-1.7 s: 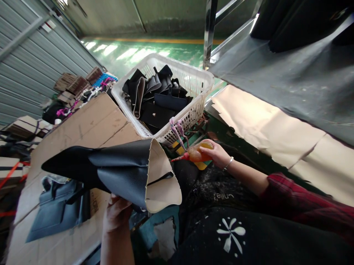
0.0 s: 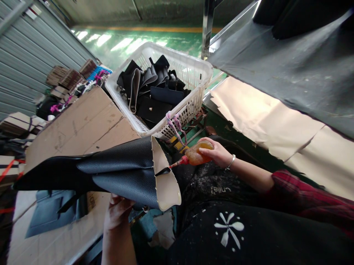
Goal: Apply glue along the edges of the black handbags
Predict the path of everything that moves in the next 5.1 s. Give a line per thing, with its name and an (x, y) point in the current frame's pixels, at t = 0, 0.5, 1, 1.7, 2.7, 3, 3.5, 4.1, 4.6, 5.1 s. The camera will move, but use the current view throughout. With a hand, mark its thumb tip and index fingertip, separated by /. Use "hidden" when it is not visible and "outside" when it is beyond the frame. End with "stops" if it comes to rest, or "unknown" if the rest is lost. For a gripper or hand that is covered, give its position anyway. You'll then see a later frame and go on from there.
right hand: (197, 150)/(198, 145) (194, 147)/(196, 142) (195, 148)/(196, 143) (199, 154)/(200, 147) (201, 158)/(202, 148) (203, 156)/(205, 146) (201, 154)/(203, 147) (201, 158)/(202, 148) (199, 153)/(200, 145) (200, 154)/(202, 147)

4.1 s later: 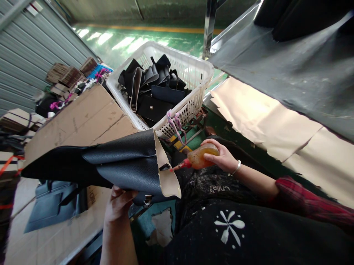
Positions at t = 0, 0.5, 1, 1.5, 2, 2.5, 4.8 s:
black leather handbag with beige lining: (115, 163) (115, 164) (115, 162) (114, 162) (112, 172) (111, 174) hidden
amber glue bottle with red nozzle: (201, 157) (199, 153) (200, 154) (200, 156) (202, 155) (201, 155) (205, 168)
right hand: (201, 155)/(202, 146) (199, 151)/(200, 143) (200, 152)/(202, 145) (200, 153)/(201, 146) (202, 153)/(203, 145) (201, 153)/(203, 145) (206, 165)/(204, 157)

